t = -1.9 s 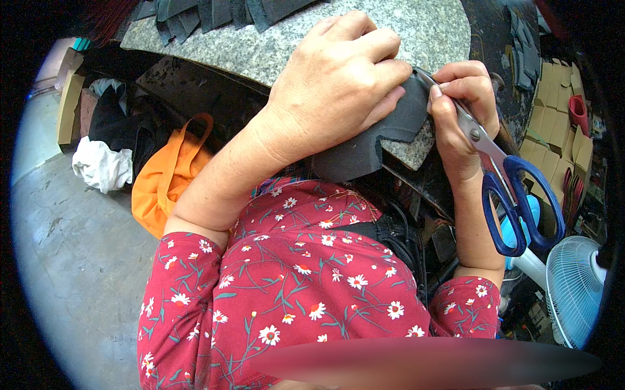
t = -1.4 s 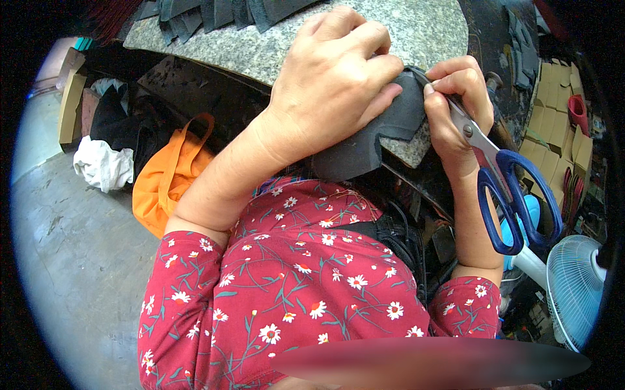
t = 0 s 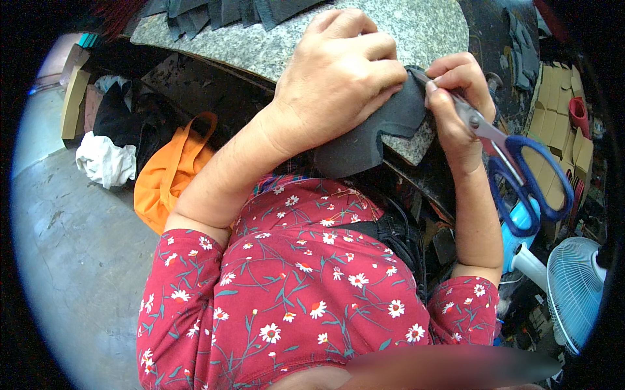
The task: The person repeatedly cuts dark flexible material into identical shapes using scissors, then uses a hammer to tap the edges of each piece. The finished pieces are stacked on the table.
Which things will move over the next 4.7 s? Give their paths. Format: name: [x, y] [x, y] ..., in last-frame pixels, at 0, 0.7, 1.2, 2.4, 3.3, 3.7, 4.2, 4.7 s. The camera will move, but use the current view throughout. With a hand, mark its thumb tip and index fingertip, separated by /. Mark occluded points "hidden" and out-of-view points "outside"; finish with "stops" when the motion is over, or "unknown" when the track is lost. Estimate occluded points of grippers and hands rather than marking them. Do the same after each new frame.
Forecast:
blue-handled scissors: [500, 148] [491, 152] [499, 136] [490, 44] stops
dark notched leather piece: [383, 127] [381, 124] [380, 120] [422, 72] [415, 99] [416, 112] [411, 101] [405, 94]
left hand: [396, 87]/[392, 77] [390, 71]/[385, 57] [394, 78]/[388, 63] [388, 35]/[388, 24] [375, 62]/[376, 52] [377, 85]/[378, 72] [387, 68]/[384, 52] [373, 59]/[370, 45]
right hand: [431, 85]/[441, 85] [425, 87]/[433, 86] [426, 78]/[434, 75] [501, 32]/[423, 38] [434, 69]/[430, 60] [425, 75]/[421, 69] [418, 64]/[414, 57] [412, 66]/[405, 57]

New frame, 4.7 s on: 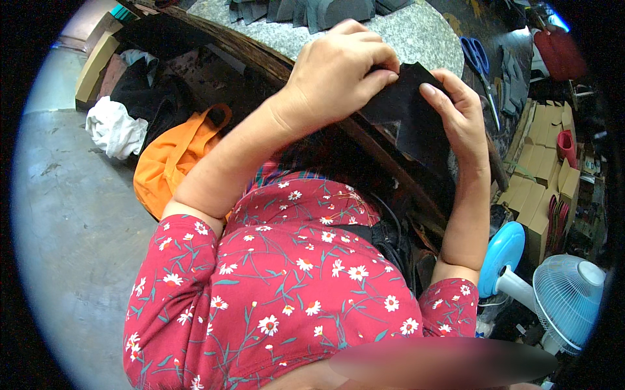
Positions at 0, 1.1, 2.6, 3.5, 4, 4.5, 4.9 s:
dark notched leather piece: [410, 109] [405, 111] [404, 114] [408, 104] [405, 105] [387, 121] [400, 113]
left hand: [389, 76]/[388, 64] [396, 71]/[392, 63] [400, 63]/[397, 64] [411, 83]/[402, 56] [407, 72]/[418, 68] [405, 85]/[393, 79] [411, 95]/[412, 61]
right hand: [419, 86]/[413, 79] [413, 84]/[409, 78] [409, 91]/[403, 84] [416, 82]/[429, 64] [431, 82]/[425, 82] [412, 89]/[415, 79] [445, 104]/[445, 95]

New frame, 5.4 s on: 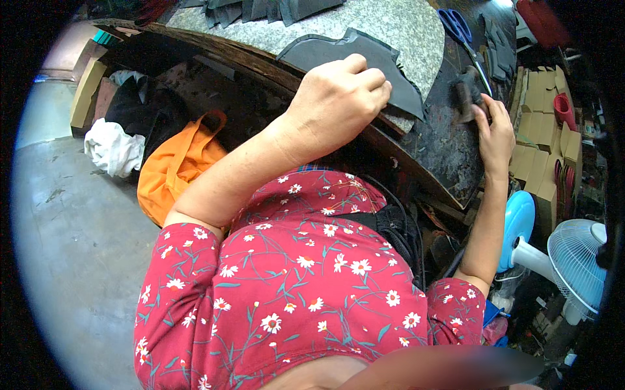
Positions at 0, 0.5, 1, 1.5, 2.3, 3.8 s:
dark notched leather piece: [366, 60] [384, 82] [385, 88] [385, 85] [382, 78] [382, 73]
cobbler's hammer: [473, 99] [463, 84] [457, 81] [455, 61] [465, 59] [446, 49]
left hand: [373, 103]/[382, 91] [395, 78]/[407, 56] [388, 81]/[389, 61] [389, 84]/[389, 53] [392, 89]/[384, 29] [397, 85]/[383, 19]
right hand: [476, 103]/[484, 93] [469, 94]/[466, 80] [464, 90]/[463, 81] [450, 78]/[451, 67] [476, 70]/[471, 60] [451, 63]/[450, 59]

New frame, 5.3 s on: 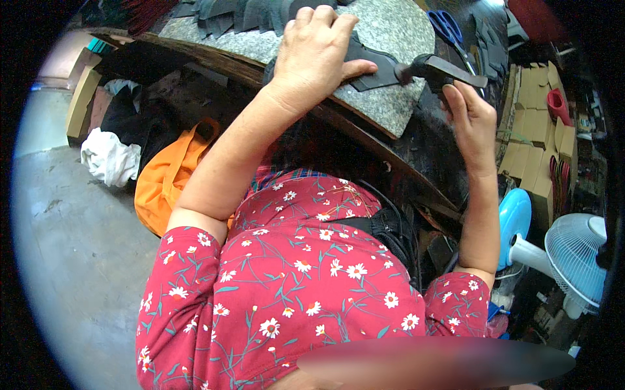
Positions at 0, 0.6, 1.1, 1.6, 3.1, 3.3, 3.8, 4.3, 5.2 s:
dark notched leather piece: [353, 58] [352, 65] [382, 83] [379, 73] [379, 69] [374, 70] [371, 80] [370, 77] [381, 61]
cobbler's hammer: [441, 78] [442, 67] [398, 50] [394, 35] [506, 93] [469, 83] [441, 59] [453, 28] [428, 94]
left hand: [361, 62]/[351, 18] [382, 151]/[386, 96] [382, 144]/[391, 102] [382, 146]/[397, 108] [357, 65]/[370, 36] [349, 66]/[365, 42] [342, 71]/[360, 57] [343, 73]/[361, 61] [363, 58]/[372, 41]
right hand: [446, 84]/[446, 82] [453, 78]/[446, 70] [407, 53]/[412, 52] [409, 42]/[407, 36] [514, 107]/[506, 95] [463, 96]/[459, 88] [447, 69]/[450, 66] [452, 40]/[455, 35] [431, 104]/[436, 96]

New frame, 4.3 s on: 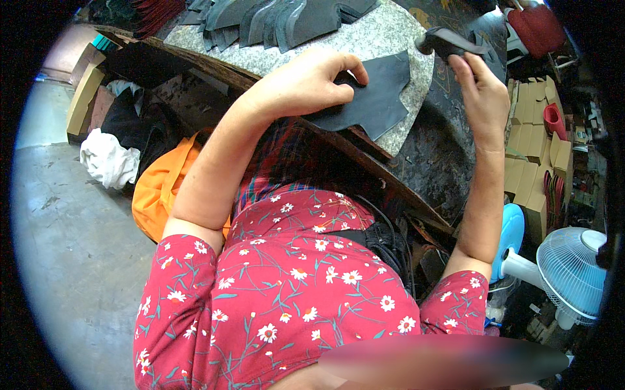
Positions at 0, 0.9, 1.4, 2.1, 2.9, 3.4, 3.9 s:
dark notched leather piece: [369, 96] [379, 82] [385, 76] [379, 69] [392, 59] [447, 61] [513, 40]
cobbler's hammer: [451, 49] [425, 113] [424, 101] [404, 111] [453, 119] [451, 138] [451, 138]
left hand: [343, 91]/[361, 79] [363, 77]/[372, 60] [370, 75]/[377, 55] [373, 72]/[375, 50] [367, 74]/[371, 58] [407, 89]/[422, 61] [404, 92]/[401, 75]
right hand: [449, 60]/[453, 54] [427, 123]/[431, 114] [430, 109]/[434, 105] [409, 121]/[414, 108] [454, 130]/[460, 110] [462, 90]/[463, 73] [527, 68]/[528, 54]

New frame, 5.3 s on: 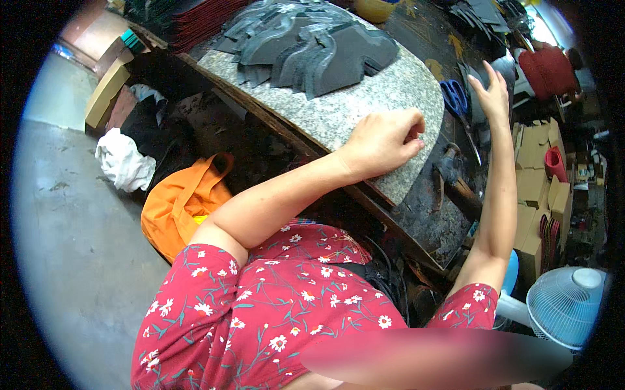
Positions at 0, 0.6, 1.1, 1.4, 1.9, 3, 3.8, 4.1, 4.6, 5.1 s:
dark notched leather piece: [493, 83] [475, 103] stops
dark notched leather piece: [350, 57] [359, 57] [421, 64] [439, 78] [429, 86] [347, 176] [357, 175] stops
left hand: [420, 141]/[418, 129] [352, 73]/[323, 33] [360, 89]/[355, 53] [357, 92]/[354, 56] [386, 108]/[377, 69] [395, 111]/[402, 104] [387, 143]/[388, 137] [386, 143]/[388, 137] [372, 154]/[374, 120] [377, 150]/[377, 127]
right hand: [464, 75]/[481, 59] [359, 81]/[346, 49] [432, 78]/[423, 70] [464, 93]/[450, 87] [454, 97]/[438, 89] [443, 98]/[432, 88] [405, 142]/[403, 132] [405, 145]/[403, 136] [407, 154]/[405, 145] [464, 193]/[468, 171]

